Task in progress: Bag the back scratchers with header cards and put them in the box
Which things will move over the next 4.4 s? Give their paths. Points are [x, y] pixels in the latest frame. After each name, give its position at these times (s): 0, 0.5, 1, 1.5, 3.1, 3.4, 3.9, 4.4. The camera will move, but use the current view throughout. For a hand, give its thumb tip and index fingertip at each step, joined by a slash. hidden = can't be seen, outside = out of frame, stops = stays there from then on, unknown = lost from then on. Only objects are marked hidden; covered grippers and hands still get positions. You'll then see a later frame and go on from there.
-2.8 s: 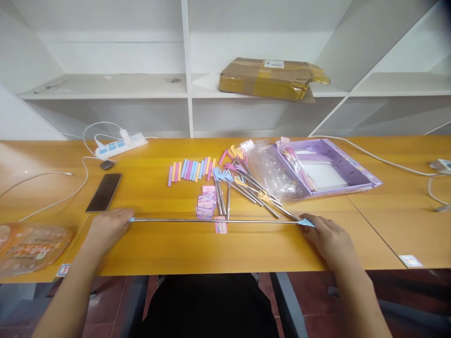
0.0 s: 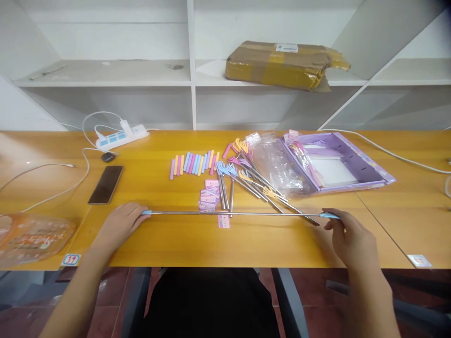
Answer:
blue telescopic back scratcher: [234, 214] [241, 215] [246, 185] [205, 180] [217, 196] [247, 186] [224, 211] [223, 209]
clear plastic bag: hidden hidden hidden [268, 159] [208, 215] [165, 176] [131, 175] [140, 173]
left hand: [149, 215]/[147, 213] [150, 217]/[149, 214] [165, 192]/[161, 191] [193, 186]/[189, 194] [215, 224]/[213, 228] [193, 191]/[189, 199] [171, 180]/[173, 185] [173, 180]/[181, 187]
right hand: [332, 220]/[323, 211] [338, 222]/[332, 225] [334, 188]/[326, 180] [254, 166]/[256, 162] [215, 194]/[214, 202] [250, 171]/[245, 185] [214, 202]/[222, 216] [215, 200]/[221, 216]

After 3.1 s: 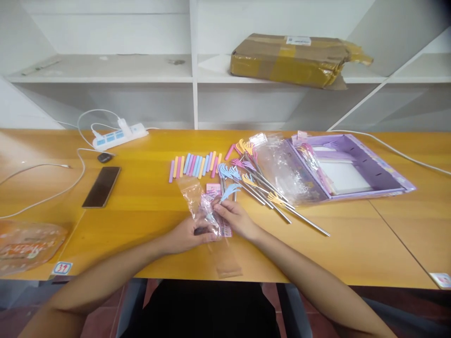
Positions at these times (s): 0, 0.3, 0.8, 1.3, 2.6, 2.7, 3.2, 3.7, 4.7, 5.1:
blue telescopic back scratcher: [218, 204] [252, 195] [226, 221] [225, 219] [221, 221] [219, 219] [194, 200] [182, 195] [179, 201] [178, 190]
clear plastic bag: [209, 225] [162, 181] [124, 182] [135, 178] [178, 194] [177, 193] [162, 180] [148, 184] [174, 197] [177, 191]
left hand: [216, 235]/[213, 239] [192, 198]/[188, 206] [168, 187]/[170, 192] [171, 186]/[180, 193] [194, 205]/[195, 202] [196, 208]/[198, 202] [177, 189]/[179, 187] [182, 190]/[185, 192] [207, 222]/[209, 219] [197, 210]/[198, 210]
right hand: [217, 203]/[215, 210] [256, 179]/[249, 193] [216, 211]/[224, 226] [216, 209]/[223, 226] [215, 216]/[206, 209] [214, 215]/[205, 207] [215, 213]/[222, 224] [216, 211]/[213, 215] [208, 225]/[210, 215] [221, 218]/[208, 213]

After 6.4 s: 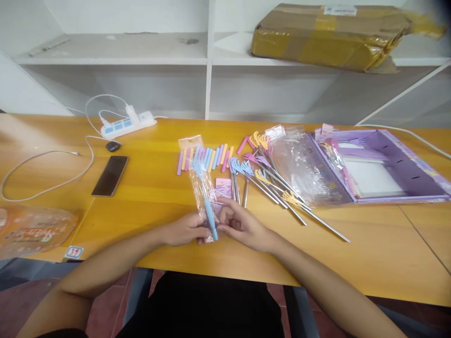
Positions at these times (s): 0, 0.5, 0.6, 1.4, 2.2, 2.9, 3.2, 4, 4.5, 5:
blue telescopic back scratcher: [206, 198] [220, 230] [218, 232] [211, 258] [213, 260] stops
clear plastic bag: [201, 189] [222, 224] [220, 228] [212, 258] [214, 260] stops
left hand: [215, 234]/[215, 235] [211, 267]/[202, 273] [214, 259]/[199, 269] [208, 201]/[209, 203] [205, 197]/[211, 200] [204, 202]/[219, 200] [203, 203]/[218, 198] [202, 203]/[218, 196] [204, 204]/[220, 197] [211, 211]/[217, 197]
right hand: [220, 229]/[215, 202] [226, 205]/[229, 216] [225, 208]/[228, 219] [224, 207]/[223, 201] [232, 204]/[232, 197] [226, 207]/[222, 204] [229, 207]/[219, 203] [225, 212]/[215, 204] [225, 214]/[213, 206] [230, 209]/[217, 201]

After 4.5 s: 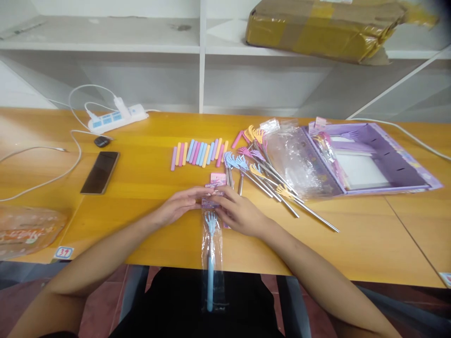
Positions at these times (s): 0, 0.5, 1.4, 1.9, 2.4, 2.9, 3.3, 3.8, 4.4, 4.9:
blue telescopic back scratcher: [211, 257] [210, 256] [208, 257] [211, 257] [217, 216] [356, 146] [334, 158] [331, 154] [336, 159] [336, 159]
clear plastic bag: [212, 255] [212, 254] [210, 255] [211, 255] [213, 213] [356, 137] [332, 153] [328, 149] [334, 155] [334, 155]
pink header card: [210, 201] [209, 201] [205, 201] [208, 207] [180, 180] [358, 99] [316, 123] stops
left hand: [197, 200]/[213, 192] [205, 207]/[211, 192] [207, 204]/[205, 207] [209, 218]/[210, 204] [191, 188]/[184, 182] [190, 187]/[191, 187] [190, 186]/[190, 185] [165, 167]/[167, 168] [167, 163]/[166, 166] [170, 169]/[167, 162]
right hand: [219, 209]/[207, 201] [224, 205]/[211, 196] [224, 216]/[205, 215] [224, 203]/[216, 202] [216, 229]/[216, 222] [349, 148]/[340, 145] [330, 156]/[334, 148] [337, 153]/[331, 146] [305, 160]/[297, 153] [272, 167]/[273, 170]

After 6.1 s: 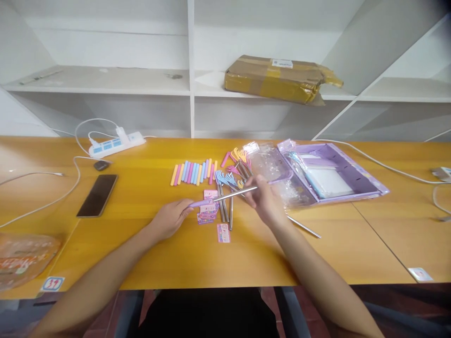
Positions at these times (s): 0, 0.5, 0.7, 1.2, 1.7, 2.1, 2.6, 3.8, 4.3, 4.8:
purple telescopic back scratcher: [248, 190] [245, 194] [246, 195] [247, 197] [248, 196] [239, 188] [235, 192] [228, 203] stops
left hand: [191, 207]/[195, 206] [190, 208]/[192, 211] [190, 208]/[190, 212] [190, 208]/[194, 208] [191, 209]/[194, 209] [187, 204]/[189, 202] [190, 207]/[193, 205] [193, 212]/[199, 210] [195, 213]/[200, 214] [191, 209]/[194, 210]
right hand: [259, 173]/[248, 186] [247, 185]/[240, 194] [246, 186]/[240, 195] [246, 190]/[240, 198] [248, 188]/[236, 195] [259, 177]/[258, 179] [252, 181]/[249, 186] [240, 195]/[238, 199] [238, 197]/[237, 200] [235, 198]/[234, 196]

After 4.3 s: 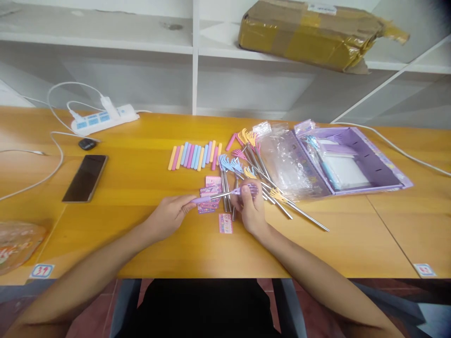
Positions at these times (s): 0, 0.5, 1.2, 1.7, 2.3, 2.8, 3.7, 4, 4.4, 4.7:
purple handle grip: [201, 200] [197, 195] [180, 210] [100, 213] [140, 208] [165, 221] [195, 233] [193, 235] [191, 237] [117, 219]
purple telescopic back scratcher: [231, 192] [232, 191] [226, 215] [252, 222] [263, 218] [258, 216] [219, 229] [218, 232] [223, 238] [243, 225]
left hand: [194, 202]/[199, 203] [190, 198]/[193, 199] [178, 206]/[174, 213] [98, 208]/[96, 219] [136, 212]/[133, 215] [160, 224]/[158, 227] [198, 235]/[190, 238] [199, 237]/[193, 239] [198, 240]/[192, 242] [127, 219]/[126, 223]
right hand: [244, 187]/[242, 190] [243, 189]/[241, 186] [263, 220]/[248, 215] [381, 230]/[367, 224] [368, 229]/[359, 229] [340, 210]/[330, 216] [240, 229]/[233, 226] [238, 236]/[228, 231] [245, 242]/[228, 237] [354, 236]/[338, 229]

